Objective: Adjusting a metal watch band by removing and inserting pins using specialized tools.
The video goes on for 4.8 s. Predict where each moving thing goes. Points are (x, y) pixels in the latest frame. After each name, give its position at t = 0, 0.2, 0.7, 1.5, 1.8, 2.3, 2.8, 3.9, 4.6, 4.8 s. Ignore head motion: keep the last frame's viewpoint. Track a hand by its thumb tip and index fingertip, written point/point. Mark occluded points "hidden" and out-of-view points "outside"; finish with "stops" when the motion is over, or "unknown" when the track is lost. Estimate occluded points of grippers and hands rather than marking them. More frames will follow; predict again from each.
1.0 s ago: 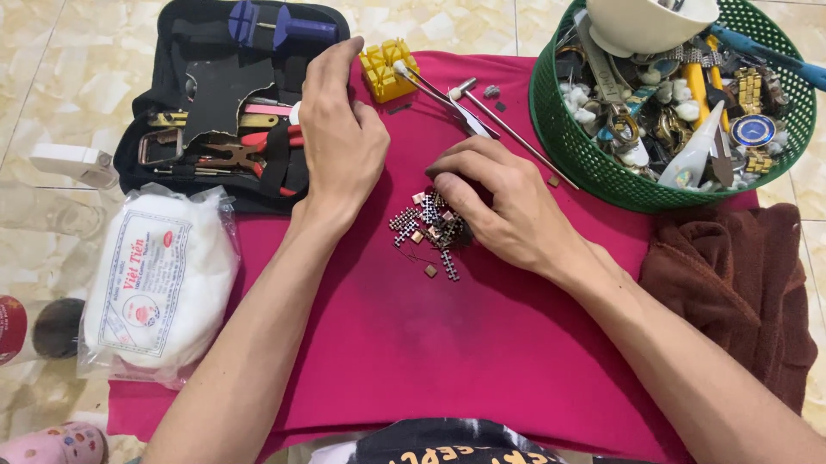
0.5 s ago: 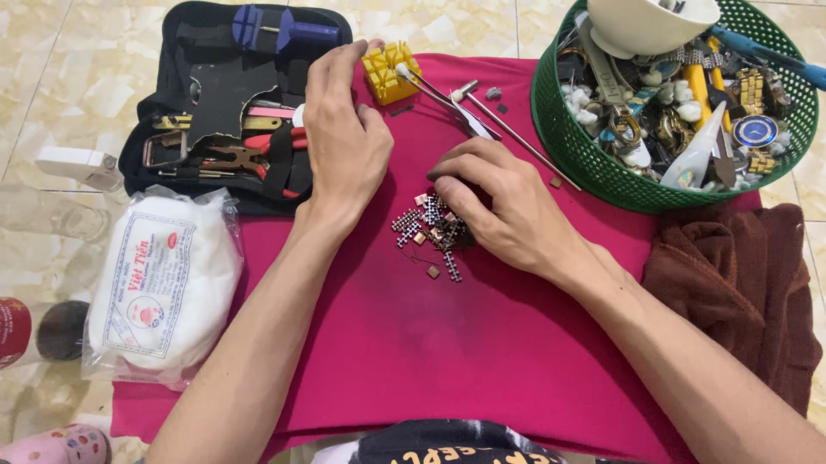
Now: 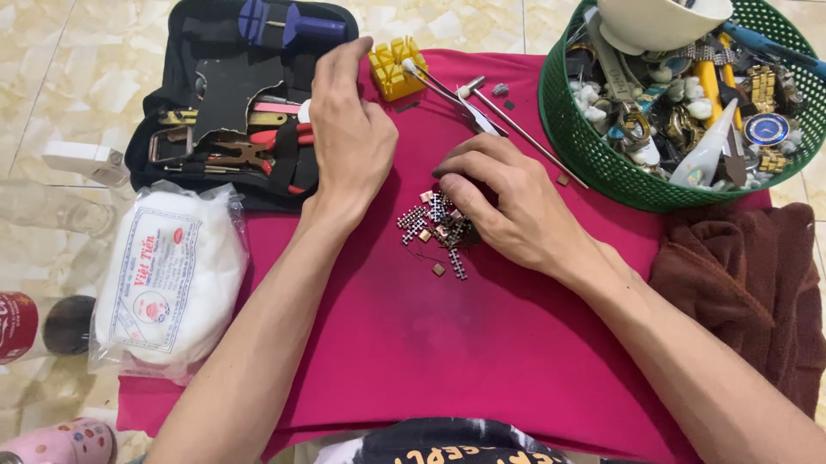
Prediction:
left hand: (356, 111)/(369, 39) (360, 112)/(377, 51) (381, 110)/(378, 35) (366, 111)/(373, 28) (370, 111)/(378, 53) (373, 110)/(377, 54) (372, 109)/(376, 55) (348, 100)/(356, 81) (136, 76)/(153, 61) (172, 64)/(166, 68)
right hand: (445, 181)/(439, 176) (442, 180)/(438, 177) (436, 176)/(432, 174) (439, 179)/(435, 181) (442, 185)/(434, 183) (438, 187)/(432, 188) (438, 185)/(436, 186) (383, 146)/(401, 157) (383, 134)/(420, 149) (314, 149)/(324, 119)

